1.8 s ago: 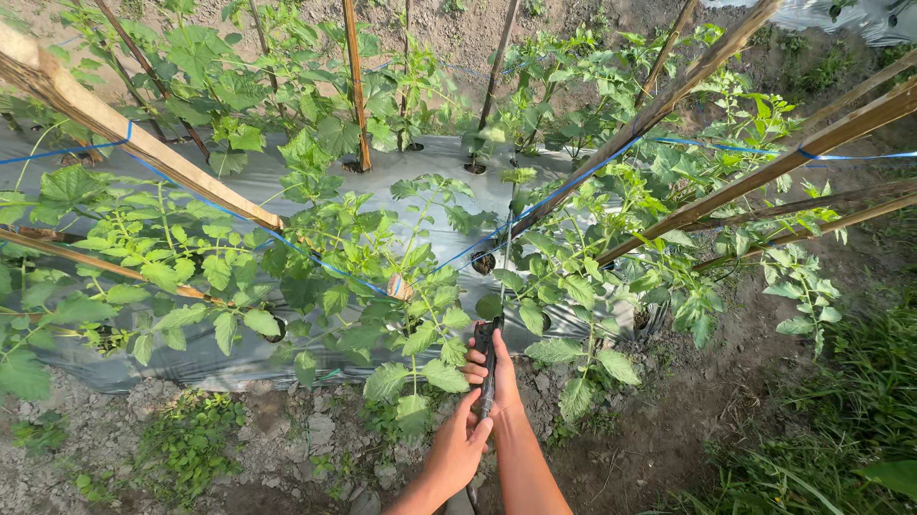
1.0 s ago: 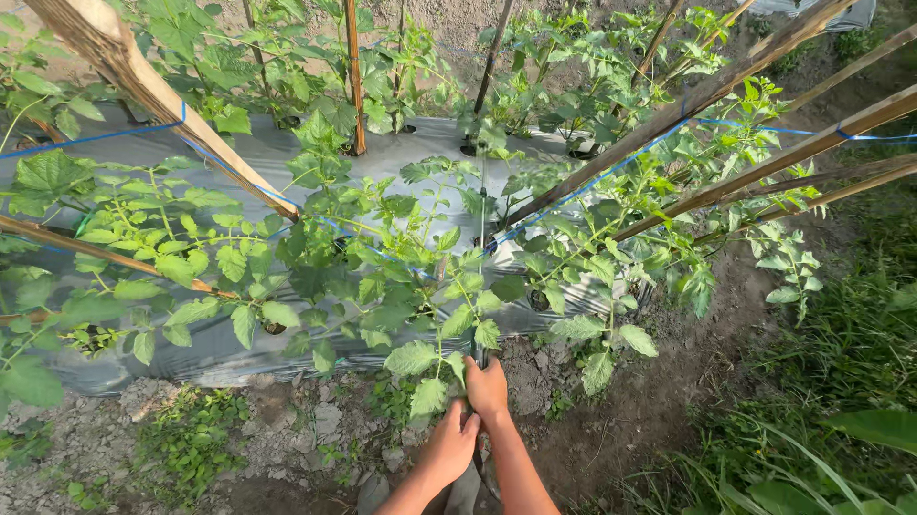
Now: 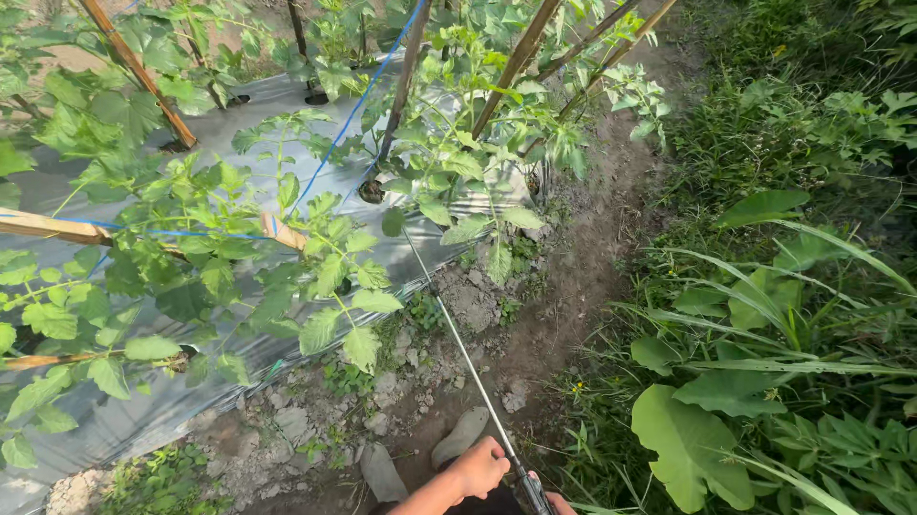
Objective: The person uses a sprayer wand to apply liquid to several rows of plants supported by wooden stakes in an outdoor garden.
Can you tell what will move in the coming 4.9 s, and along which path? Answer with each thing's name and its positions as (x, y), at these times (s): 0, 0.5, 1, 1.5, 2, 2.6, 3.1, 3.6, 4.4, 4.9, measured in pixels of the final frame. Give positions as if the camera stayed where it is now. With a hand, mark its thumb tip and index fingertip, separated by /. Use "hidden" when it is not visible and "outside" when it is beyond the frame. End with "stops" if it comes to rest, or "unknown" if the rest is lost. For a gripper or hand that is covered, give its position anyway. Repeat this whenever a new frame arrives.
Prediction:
metal sprayer wand with black handle: (476, 376) (556, 368) (616, 266) (687, 282) (667, 401) outside outside outside outside outside
left hand: (507, 464)/(500, 459) (533, 469)/(524, 468) (636, 352)/(614, 346) (716, 380)/(693, 378) outside outside outside outside outside outside
right hand: (522, 507)/(528, 476) (550, 501)/(564, 487) (614, 395)/(621, 383) (703, 409)/(703, 399) outside outside outside outside outside outside

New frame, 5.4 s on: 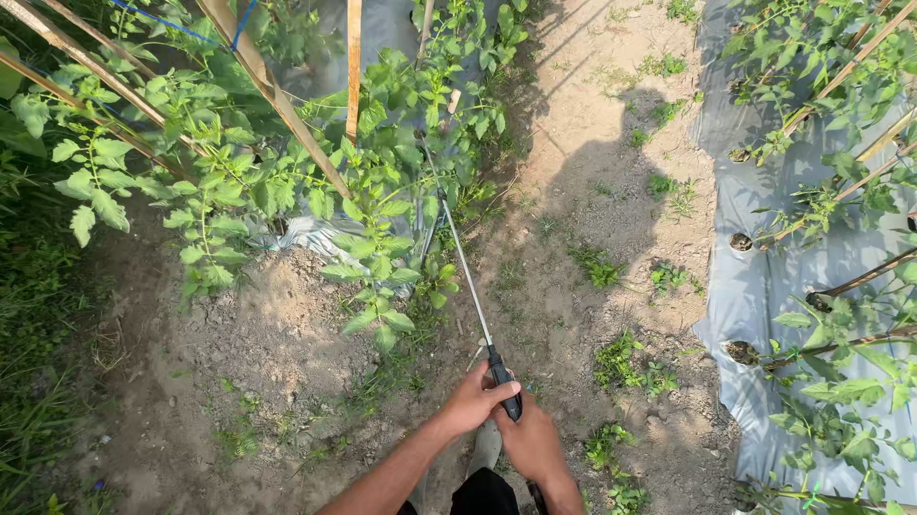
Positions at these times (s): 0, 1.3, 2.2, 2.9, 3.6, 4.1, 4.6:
metal sprayer wand with black handle: (468, 278) (422, 210) (413, 171) (501, 203) (520, 263) (460, 350) (399, 265)
left hand: (517, 389)/(508, 375) (467, 267)/(452, 273) (448, 246)/(429, 235) (582, 308)/(588, 332) (549, 403)/(555, 414) outside (406, 402)/(412, 410)
right hand: (497, 408)/(511, 399) (453, 280)/(457, 298) (445, 233)/(442, 249) (548, 311)/(560, 315) (537, 420)/(563, 397) (478, 496)/(506, 481) (388, 408)/(430, 400)

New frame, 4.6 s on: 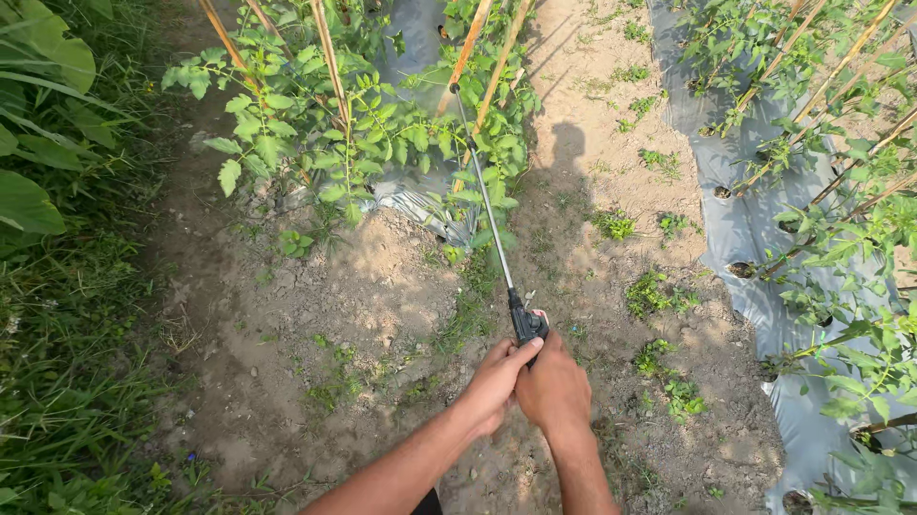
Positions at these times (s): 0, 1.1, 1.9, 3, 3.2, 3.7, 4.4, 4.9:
metal sprayer wand with black handle: (494, 229) (510, 277) (462, 237) (432, 254) (434, 257) (439, 256) (441, 213) (462, 223)
left hand: (537, 344)/(536, 356) (529, 343)/(517, 357) (511, 326)/(507, 342) (460, 299)/(458, 316) (459, 295)/(457, 306) (471, 298)/(457, 293) (479, 292)/(464, 282) (498, 297)/(498, 302)
right hand: (520, 357)/(550, 342) (522, 338)/(514, 354) (497, 335)/(515, 331) (452, 309)/(460, 324) (445, 294)/(446, 316) (456, 279)/(455, 296) (487, 270)/(469, 281) (497, 300)/(504, 303)

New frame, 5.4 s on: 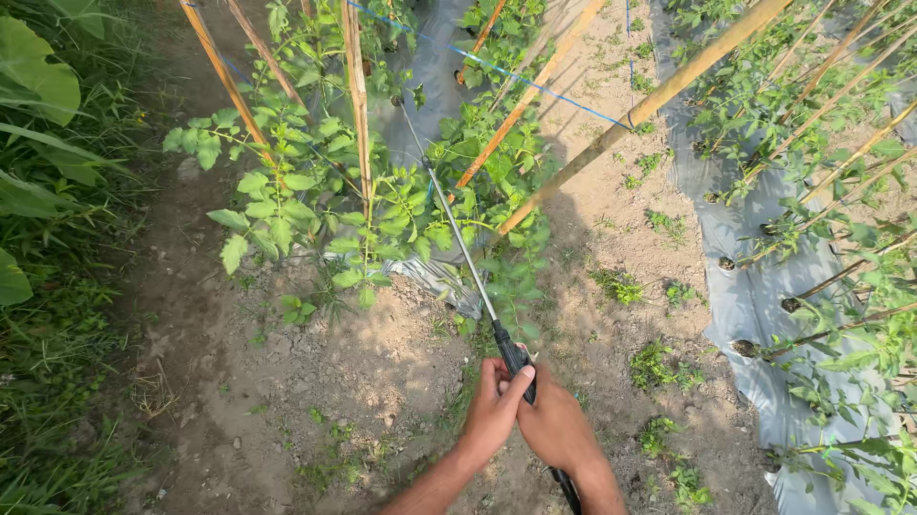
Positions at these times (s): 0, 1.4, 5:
metal sprayer wand with black handle: (464, 249) (384, 308) (577, 438)
left hand: (526, 370)/(517, 360) (444, 432)/(438, 422) unknown
right hand: (514, 383)/(530, 371) (436, 478)/(453, 445) outside

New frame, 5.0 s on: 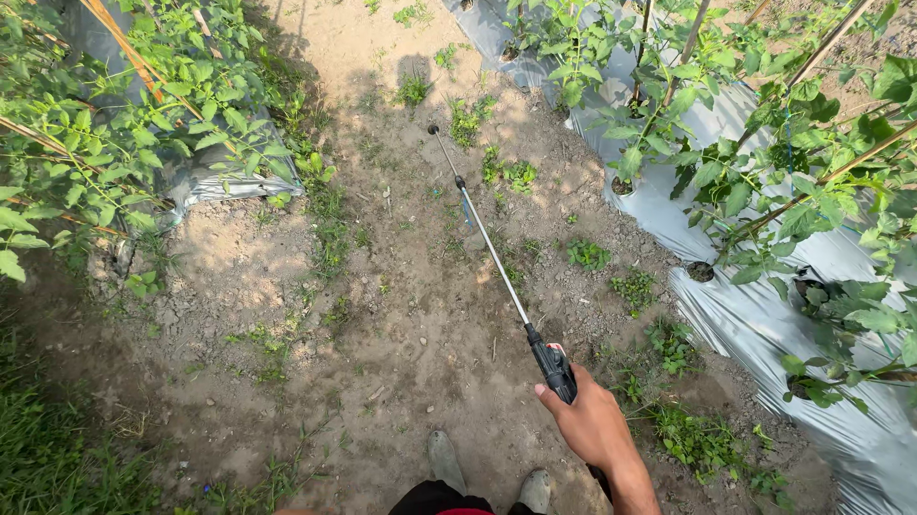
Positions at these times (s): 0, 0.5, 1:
metal sprayer wand with black handle: (499, 265) (527, 256) (660, 242)
right hand: (538, 389)/(568, 371) (633, 385)/(653, 349) (778, 390)/(799, 356)

